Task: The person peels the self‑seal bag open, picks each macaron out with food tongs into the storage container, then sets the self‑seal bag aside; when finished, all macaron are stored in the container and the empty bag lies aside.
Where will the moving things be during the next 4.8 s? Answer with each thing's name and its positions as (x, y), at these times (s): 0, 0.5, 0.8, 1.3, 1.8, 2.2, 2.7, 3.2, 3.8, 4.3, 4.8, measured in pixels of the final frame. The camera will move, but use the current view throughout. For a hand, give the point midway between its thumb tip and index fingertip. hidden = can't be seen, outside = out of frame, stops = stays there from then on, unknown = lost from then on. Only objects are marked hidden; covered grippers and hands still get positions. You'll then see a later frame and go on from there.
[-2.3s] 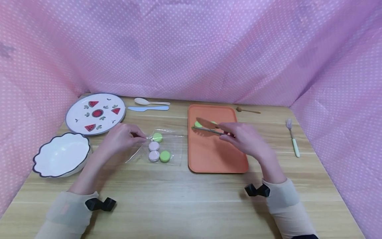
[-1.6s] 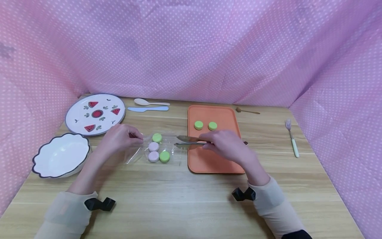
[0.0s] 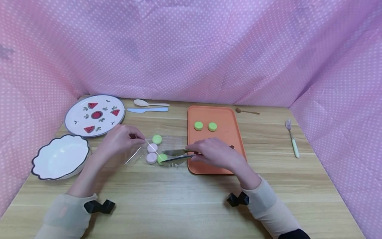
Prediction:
metal food tongs: (183, 154) (188, 148) (189, 147) (190, 145) (190, 146) (190, 145) (191, 146) (208, 136) (247, 130) stops
green macaron: (162, 159) (167, 150) (169, 148) (170, 146) (170, 146) (170, 146) (171, 145) (187, 134) (227, 125) stops
right hand: (191, 160) (191, 154) (192, 153) (193, 149) (193, 151) (193, 150) (192, 149) (208, 141) (249, 134) stops

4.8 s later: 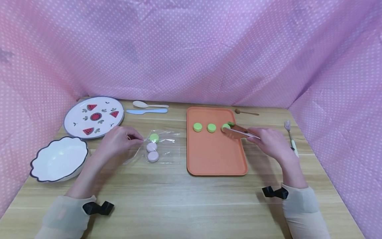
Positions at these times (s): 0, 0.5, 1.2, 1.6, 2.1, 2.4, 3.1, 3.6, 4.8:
metal food tongs: (245, 132) (244, 133) (244, 133) (244, 133) (244, 133) (244, 132) (244, 133) (244, 133) (196, 138)
right hand: (248, 137) (247, 137) (247, 139) (247, 138) (247, 137) (247, 137) (248, 138) (248, 139) (197, 143)

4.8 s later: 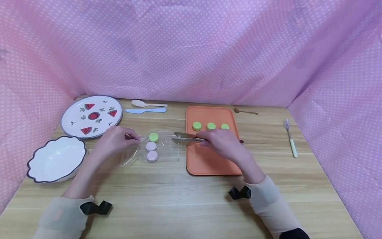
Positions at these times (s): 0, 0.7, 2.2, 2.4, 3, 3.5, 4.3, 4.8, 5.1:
metal food tongs: (196, 138) (182, 138) (175, 137) (177, 137) (178, 138) (179, 137) (182, 138) (182, 138) (188, 137)
green macaron: (153, 137) (153, 137) (155, 137) (156, 137) (159, 138) (159, 138) (163, 139) (163, 139) (167, 138)
right hand: (196, 143) (185, 145) (179, 144) (180, 144) (183, 145) (184, 144) (187, 144) stops

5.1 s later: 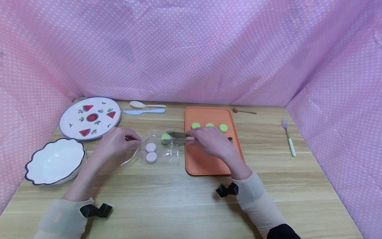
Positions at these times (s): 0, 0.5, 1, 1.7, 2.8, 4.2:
metal food tongs: (186, 137) (209, 134) (220, 139) stops
green macaron: (166, 138) (189, 132) (199, 138) (197, 141) stops
right hand: (188, 143) (211, 141) (223, 147) stops

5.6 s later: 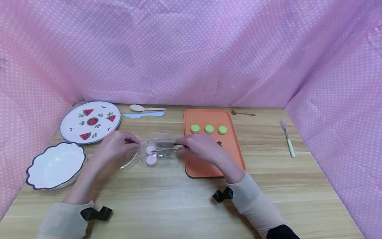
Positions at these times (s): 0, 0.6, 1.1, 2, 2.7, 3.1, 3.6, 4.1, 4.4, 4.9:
metal food tongs: (175, 146) (170, 148) (171, 147) (179, 145) (182, 144) (185, 144) (186, 145) (191, 143) (213, 136) (237, 140)
pale pink macaron: (150, 150) (150, 151) (151, 150) (159, 147) (162, 146) (165, 146) (166, 148) (170, 145) (192, 136) (215, 138)
right hand: (180, 153) (175, 154) (177, 153) (183, 151) (188, 150) (187, 151) (188, 152) (193, 150) (214, 143) (240, 147)

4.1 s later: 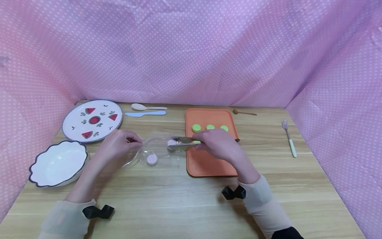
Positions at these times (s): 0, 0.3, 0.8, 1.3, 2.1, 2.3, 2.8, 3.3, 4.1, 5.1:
metal food tongs: (193, 142) (215, 136) (238, 139) (235, 141) (234, 143) (233, 143) (233, 143) (233, 143) (234, 143) (205, 139)
pale pink macaron: (172, 144) (193, 135) (217, 138) (214, 141) stops
right hand: (194, 149) (215, 142) (242, 147) (238, 147) (236, 147) (236, 148) (236, 149) (236, 149) (236, 148) (208, 146)

